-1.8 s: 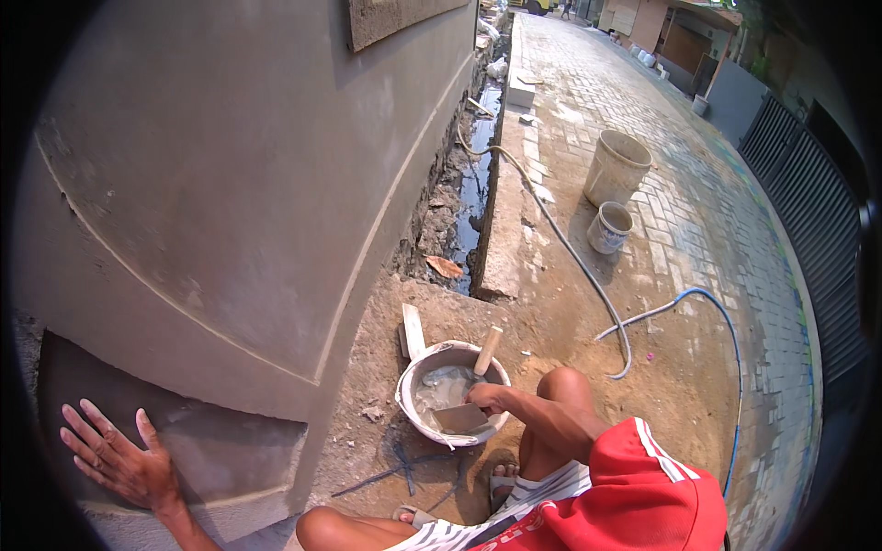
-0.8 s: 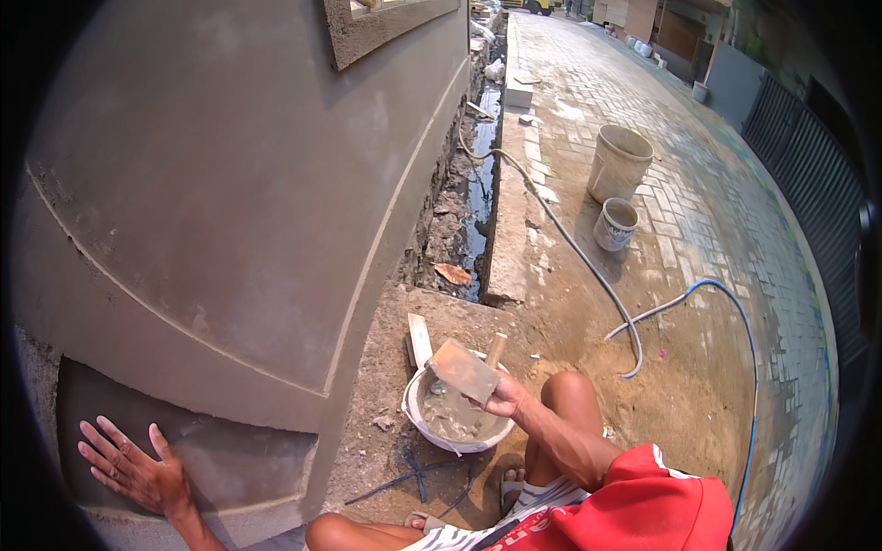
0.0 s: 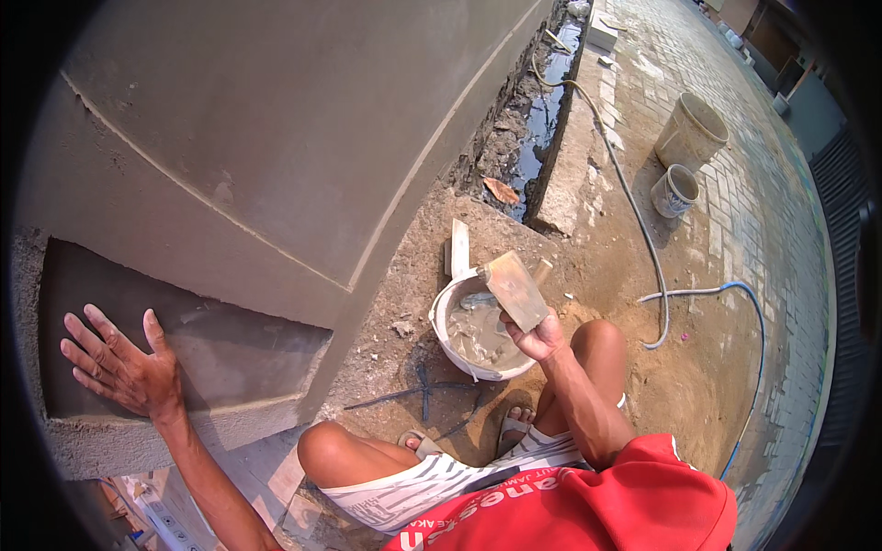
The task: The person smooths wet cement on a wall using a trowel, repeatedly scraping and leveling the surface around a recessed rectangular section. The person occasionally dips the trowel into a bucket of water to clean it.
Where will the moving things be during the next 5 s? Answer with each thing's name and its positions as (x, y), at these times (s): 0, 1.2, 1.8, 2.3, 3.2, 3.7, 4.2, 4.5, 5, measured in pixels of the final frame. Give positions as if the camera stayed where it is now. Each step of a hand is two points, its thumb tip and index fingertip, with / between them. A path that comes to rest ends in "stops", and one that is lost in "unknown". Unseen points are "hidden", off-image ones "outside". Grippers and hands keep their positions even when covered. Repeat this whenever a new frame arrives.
small rectangular plastering trowel: (515, 291) (435, 323) (402, 336) (375, 320) (358, 308) (328, 290) (372, 313) (359, 317) (343, 306)
right hand: (530, 295)/(516, 288) (454, 322)/(430, 321) (416, 335)/(400, 338) (385, 319)/(375, 317) (369, 305)/(362, 309) (338, 281)/(334, 287) (384, 312)/(378, 313) (371, 315)/(364, 316) (350, 301)/(343, 302)

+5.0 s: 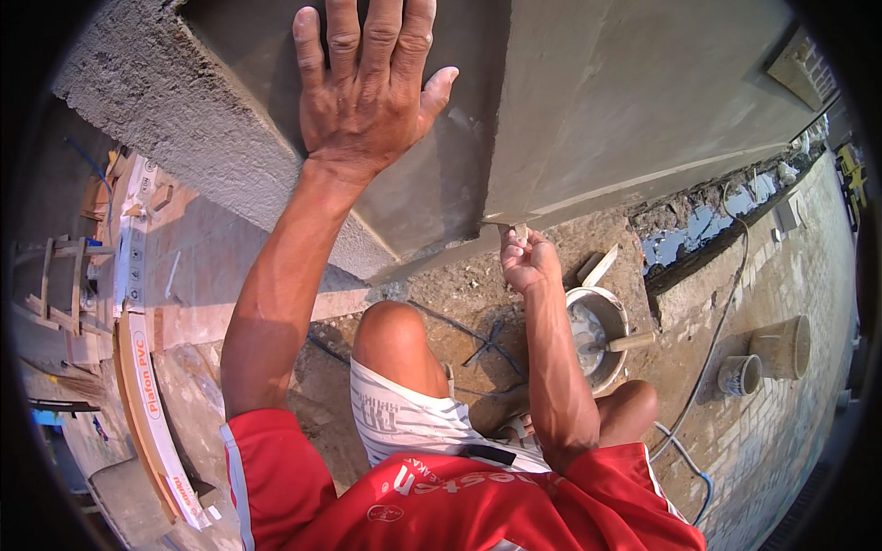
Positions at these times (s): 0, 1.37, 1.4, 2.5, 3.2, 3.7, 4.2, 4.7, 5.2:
small rectangular plastering trowel: (513, 227) (518, 206) (519, 200) (522, 206) (544, 231) (518, 210) (560, 175) (503, 191) (562, 177)
right hand: (521, 229)/(518, 225) (530, 210)/(521, 207) (532, 206)/(524, 203) (533, 211)/(529, 206) (565, 254)/(554, 237) (534, 228)/(519, 203) (569, 196)/(548, 170) (499, 211)/(513, 178) (550, 194)/(570, 162)

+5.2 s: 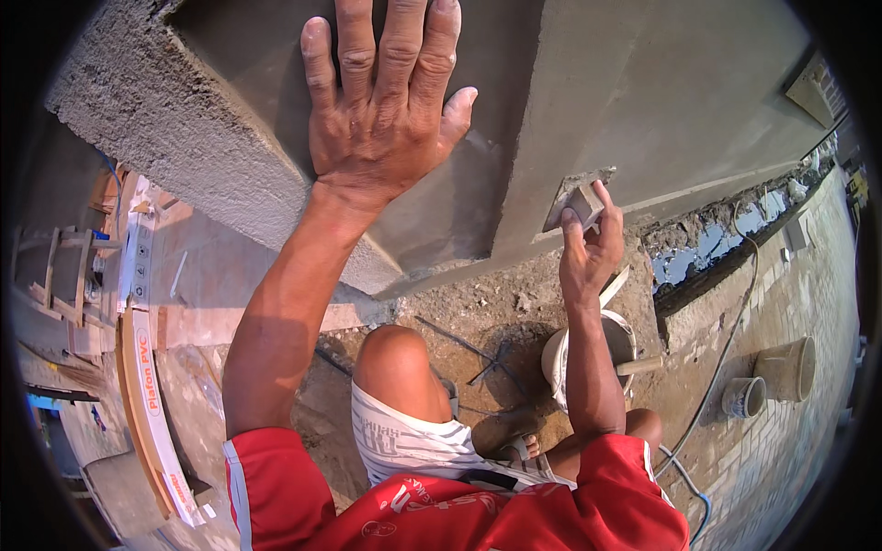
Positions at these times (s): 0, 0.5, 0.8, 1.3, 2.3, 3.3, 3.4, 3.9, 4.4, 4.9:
small rectangular plastering trowel: (579, 200) (559, 216) (540, 189) (544, 161) (510, 251) (529, 221) (523, 240) (528, 227) (519, 292) (567, 320)
right hand: (565, 217)/(588, 185) (549, 232)/(568, 202) (533, 210)/(552, 176) (539, 192)/(561, 151) (508, 263)/(518, 241) (523, 244)/(540, 216) (517, 257)/(530, 232) (522, 241)/(535, 219) (523, 295)/(523, 277) (579, 330)/(562, 303)

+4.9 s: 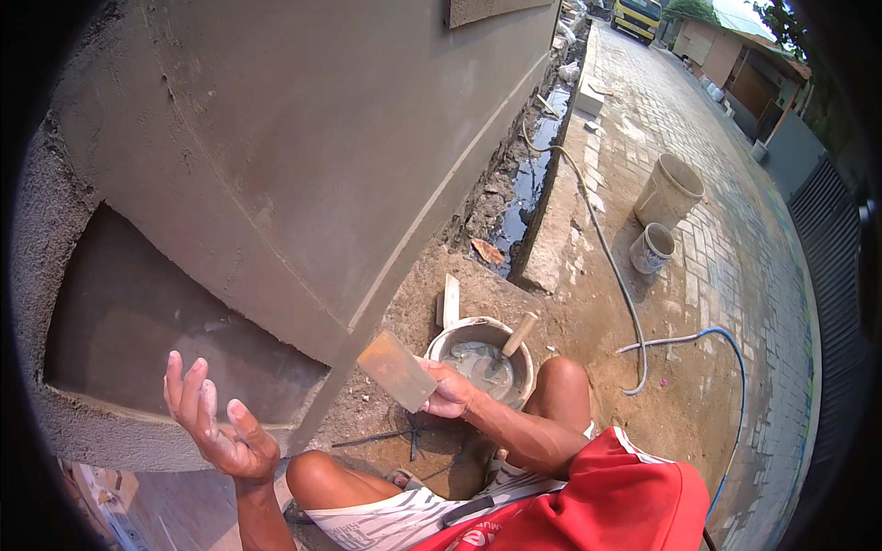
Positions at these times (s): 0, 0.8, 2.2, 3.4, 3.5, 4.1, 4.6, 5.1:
small rectangular plastering trowel: (397, 371) (394, 397) (329, 378) (250, 357) (273, 377) (341, 364) (327, 332) (341, 293)
left hand: (227, 400)/(199, 370) (378, 415)/(369, 387) (321, 377)/(309, 366) (237, 360)/(225, 331) (258, 378)/(244, 352) (337, 378)/(320, 368) (326, 350)/(316, 347) (354, 310)/(334, 307)
right hand: (411, 370)/(385, 362) (417, 394)/(406, 400) (431, 367)/(424, 363) (421, 370)/(414, 365) (421, 370)/(414, 365) (372, 384)/(368, 363) (332, 324)/(337, 324) (354, 286)/(355, 296)

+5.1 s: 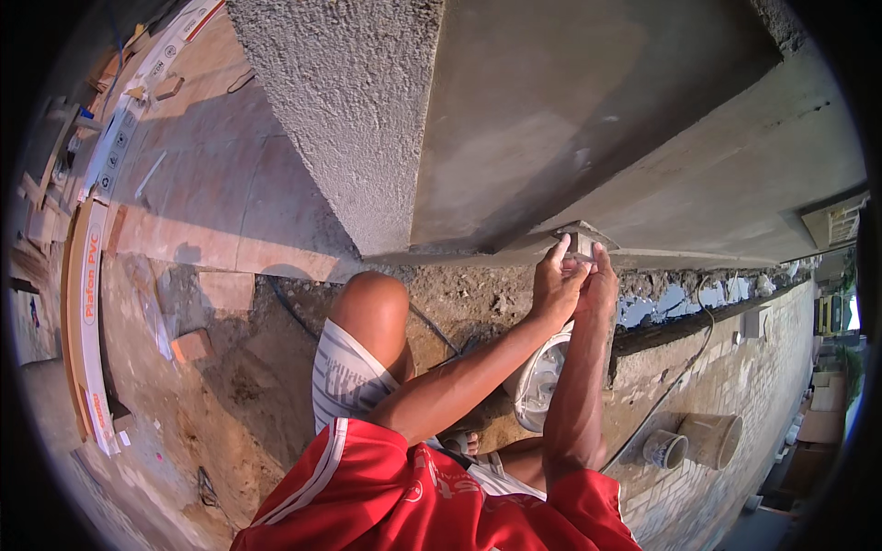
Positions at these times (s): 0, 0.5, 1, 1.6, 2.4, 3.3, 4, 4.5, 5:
small rectangular plastering trowel: (583, 238) (498, 275) (494, 248) (513, 226) (540, 244) (568, 220) (607, 235) (611, 255) (513, 211)
left hand: (585, 264)/(565, 237) (493, 266)/(491, 251) (494, 237)/(496, 215) (513, 209)/(518, 188) (530, 237)/(513, 233) (563, 213)/(544, 213) (597, 226)/(580, 221) (599, 244)/(587, 229) (501, 214)/(511, 187)
right hand: (593, 247)/(582, 250) (504, 355)/(502, 338) (505, 358)/(507, 343) (512, 360)/(514, 346) (525, 367)/(528, 349) stops

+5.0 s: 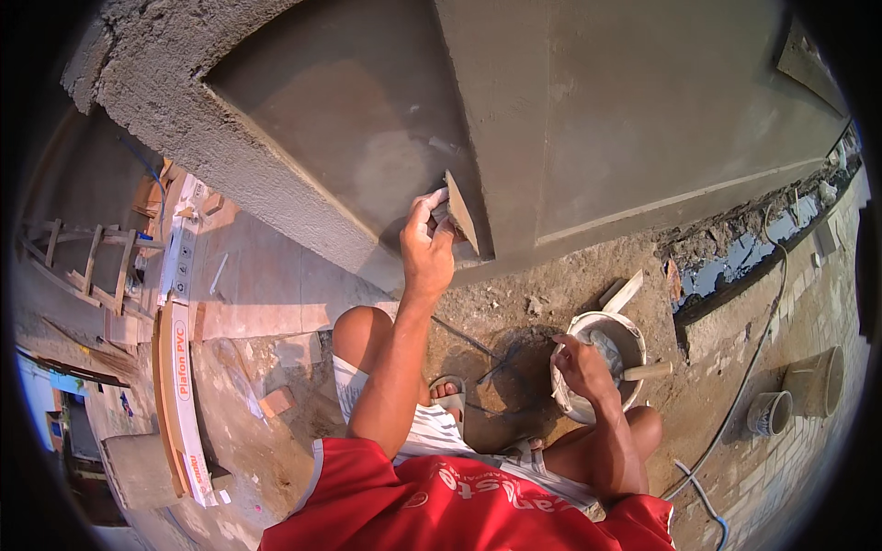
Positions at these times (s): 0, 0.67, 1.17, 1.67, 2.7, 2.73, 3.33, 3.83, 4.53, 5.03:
small rectangular plastering trowel: (460, 212) (480, 208) (489, 243) (465, 217) (456, 164) (457, 156) (486, 237) (529, 278) (511, 182) (543, 172)
left hand: (451, 218)/(449, 193) (470, 219)/(469, 190) (482, 250)/(484, 229) (454, 227)/(453, 195) (445, 182)/(442, 143) (444, 173)/(442, 134) (478, 243)/(478, 219) (517, 274)/(516, 279) (494, 277)/(486, 256) (486, 273)/(478, 253)
right hand: (557, 358)/(559, 341) (556, 363)/(558, 343) (554, 362)/(556, 343) (553, 360)/(553, 340) (554, 360)/(554, 341) (554, 360)/(554, 341) (546, 358)/(546, 339) (541, 325)/(540, 306) (541, 204)/(504, 181) (545, 192)/(539, 157)

